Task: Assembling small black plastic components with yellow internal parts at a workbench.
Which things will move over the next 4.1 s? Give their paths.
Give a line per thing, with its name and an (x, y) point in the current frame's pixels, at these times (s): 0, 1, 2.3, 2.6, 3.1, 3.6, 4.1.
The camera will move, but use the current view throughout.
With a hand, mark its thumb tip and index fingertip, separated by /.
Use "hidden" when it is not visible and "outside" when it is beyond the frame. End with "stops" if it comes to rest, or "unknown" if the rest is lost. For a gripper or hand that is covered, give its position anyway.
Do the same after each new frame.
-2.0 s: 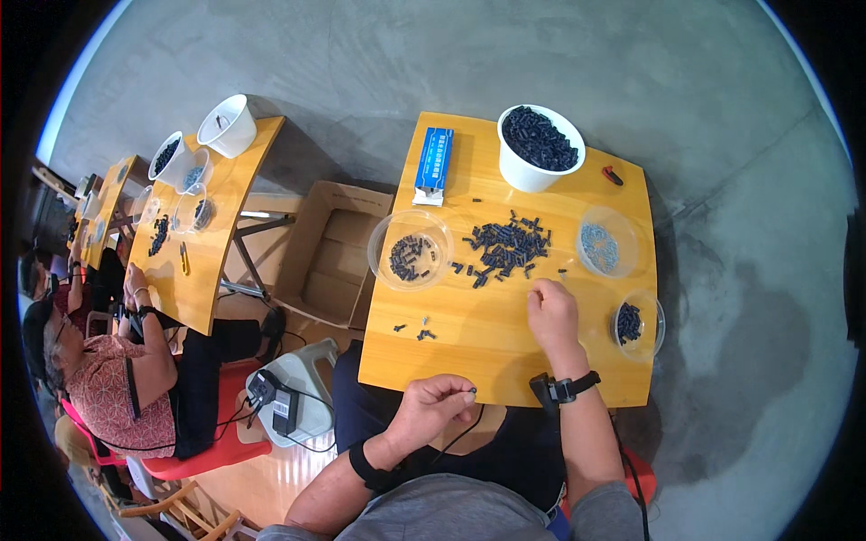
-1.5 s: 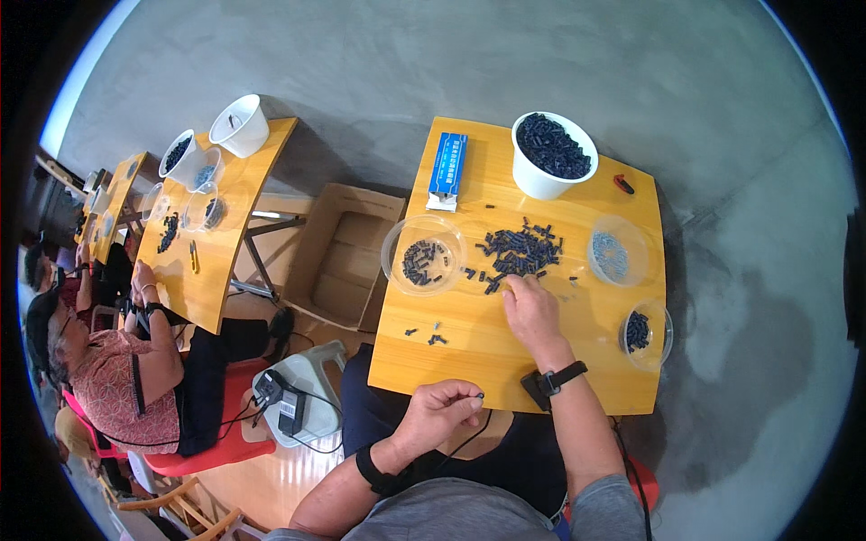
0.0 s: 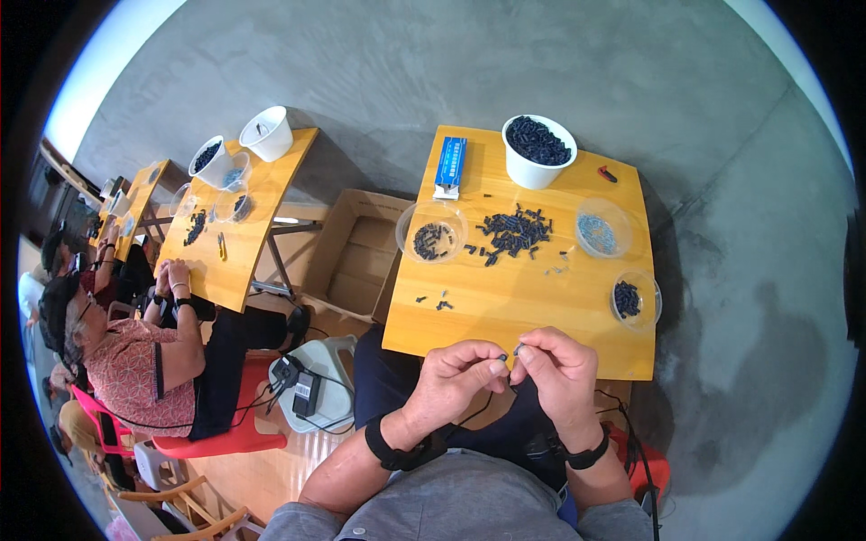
left hand: (497, 364)/(505, 361) (495, 370)/(502, 371) (504, 379)/(515, 376) (508, 371)/(517, 367) (497, 362)/(502, 355) (501, 360)/(505, 351) (505, 356)/(509, 347)
right hand: (525, 351)/(522, 342) (516, 358)/(509, 355) (519, 373)/(514, 367) (517, 366)/(510, 358) (529, 335)/(515, 361) (509, 342)/(506, 345) (528, 323)/(508, 369)

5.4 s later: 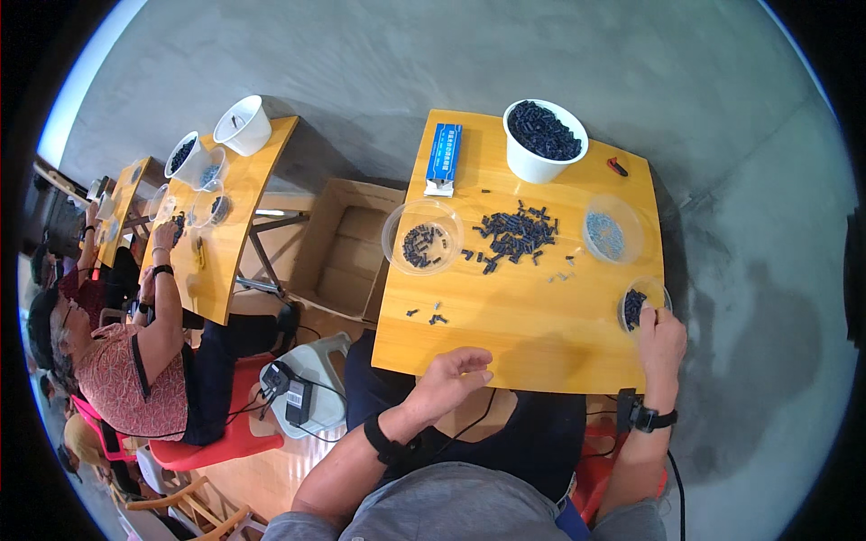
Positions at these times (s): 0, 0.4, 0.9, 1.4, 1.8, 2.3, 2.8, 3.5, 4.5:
small black plastic component: hidden hidden hidden hidden (506, 293) (489, 340) (468, 351) (467, 360) (469, 358)
left hand: (487, 376)/(491, 359) (483, 361)/(482, 353) (476, 363)/(478, 353) (473, 361)/(479, 351) (475, 354)/(479, 344) (490, 352)/(493, 336) (469, 358)/(470, 351) (468, 367)/(467, 359) (470, 364)/(471, 359)
right hand: (646, 305)/(648, 322) (617, 294)/(621, 301) (508, 275)/(508, 262) (494, 275)/(502, 265) (505, 300)/(506, 291) (496, 344)/(504, 325) (549, 311)/(549, 308) (547, 287)/(549, 274) (520, 273)/(520, 272)

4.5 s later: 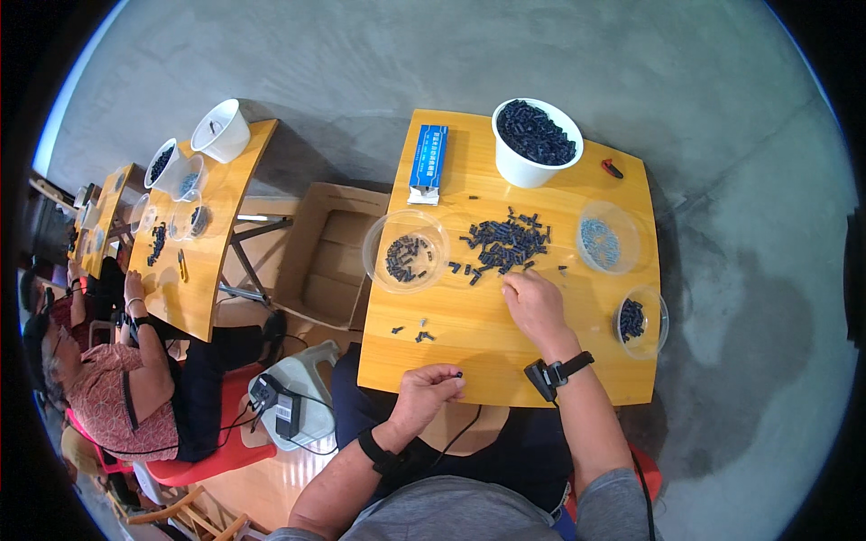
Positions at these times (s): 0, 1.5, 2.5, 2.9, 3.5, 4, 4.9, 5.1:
small black plastic component: (459, 375) (480, 417) (486, 415) (488, 415) (474, 417) (476, 405) stops
left hand: (460, 380)/(460, 375) (475, 423)/(482, 413) (485, 418)/(492, 413) (487, 421)/(494, 416) (475, 420)/(482, 414) (474, 414)/(480, 406) stops
right hand: (511, 286)/(511, 283) (525, 403)/(517, 403) (497, 421)/(494, 417) (502, 420)/(505, 420) (489, 420)/(487, 419) (530, 286)/(536, 286) stops

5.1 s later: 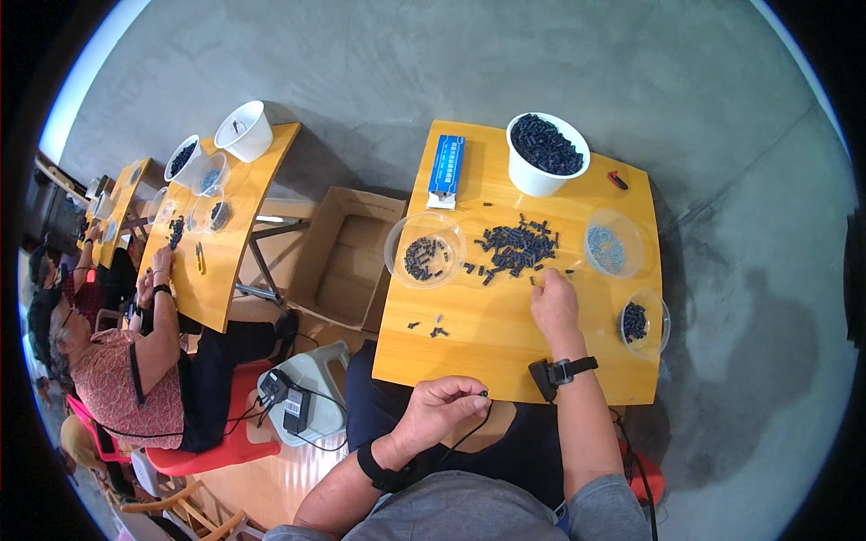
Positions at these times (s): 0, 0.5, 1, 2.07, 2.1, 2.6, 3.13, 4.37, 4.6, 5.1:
small black plastic component: (483, 394) (483, 386) (492, 398) (503, 418) (503, 416) (498, 408) (502, 411) hidden hidden (500, 388)
left hand: (481, 400)/(486, 396) (479, 393)/(484, 388) (488, 408)/(493, 400) (499, 425)/(506, 416) (498, 425)/(506, 416) (491, 417)/(501, 405) (499, 414)/(508, 411) unknown
right hand: (537, 288)/(544, 284) (531, 284)/(537, 281) (523, 345)/(516, 342) (516, 416)/(513, 410) (515, 415)/(512, 409) (509, 406)/(506, 400) (509, 410)/(504, 406) (503, 392)/(499, 392) (502, 388)/(498, 385) (520, 366)/(499, 407)

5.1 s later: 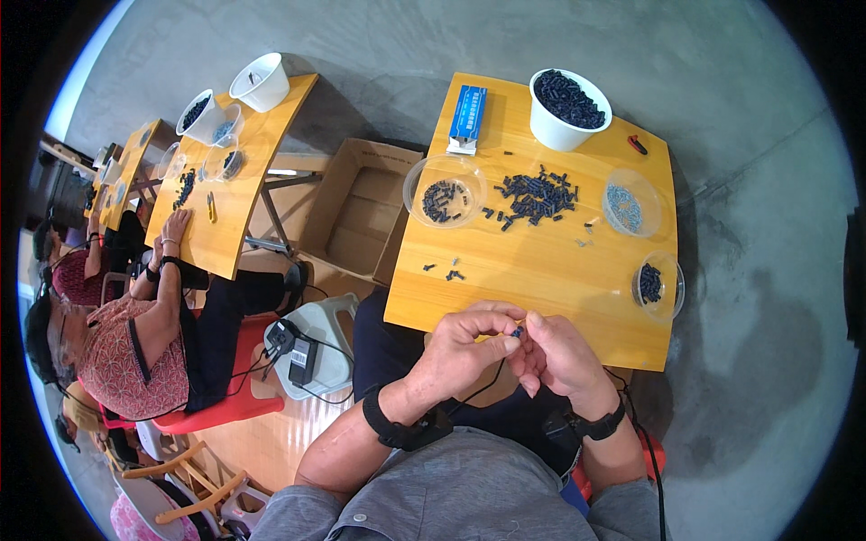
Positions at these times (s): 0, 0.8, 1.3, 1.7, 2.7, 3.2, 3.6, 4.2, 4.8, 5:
left hand: (511, 344)/(518, 333) (512, 341)/(520, 333) (515, 336)/(520, 327) (513, 331)/(517, 323) (514, 325)/(521, 326) (512, 336)/(517, 329) (516, 338)/(526, 330) (511, 340)/(522, 335) (501, 333)/(507, 317) (506, 326)/(507, 316)
right hand: (539, 306)/(515, 351) (539, 301)/(518, 351) (524, 319)/(520, 321) (522, 313)/(518, 318) (522, 305)/(517, 316) (537, 296)/(518, 340) (530, 303)/(521, 355) (511, 312)/(506, 351) (655, 276)/(657, 292) (658, 275)/(664, 284)

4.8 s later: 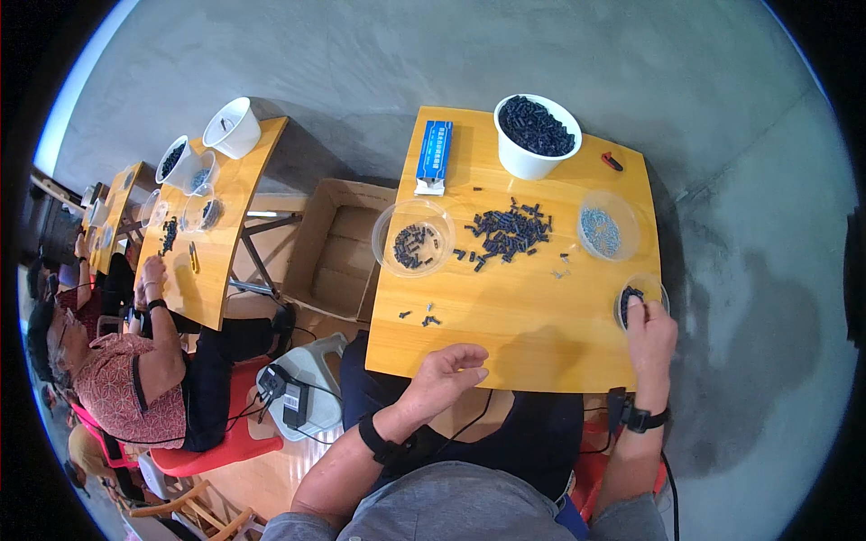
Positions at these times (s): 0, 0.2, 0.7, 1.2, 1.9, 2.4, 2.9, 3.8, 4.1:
small black plastic component: hidden hidden hidden hidden (491, 313) (474, 325) (466, 351) (483, 302) (489, 305)
left hand: (480, 374)/(485, 356) (485, 365)/(486, 354) (475, 362)/(479, 354) (473, 359)/(479, 352) (475, 335)/(475, 316) (469, 331)/(474, 321) (468, 357)/(470, 354) (483, 307)/(487, 307) (491, 307)/(493, 309)
right hand: (634, 301)/(639, 316) (639, 297)/(647, 304) (518, 267)/(515, 260) (512, 264)/(516, 259) (502, 315)/(497, 312) (486, 323)/(483, 326) (501, 267)/(509, 267) (503, 314)/(506, 316) (499, 316)/(502, 315)

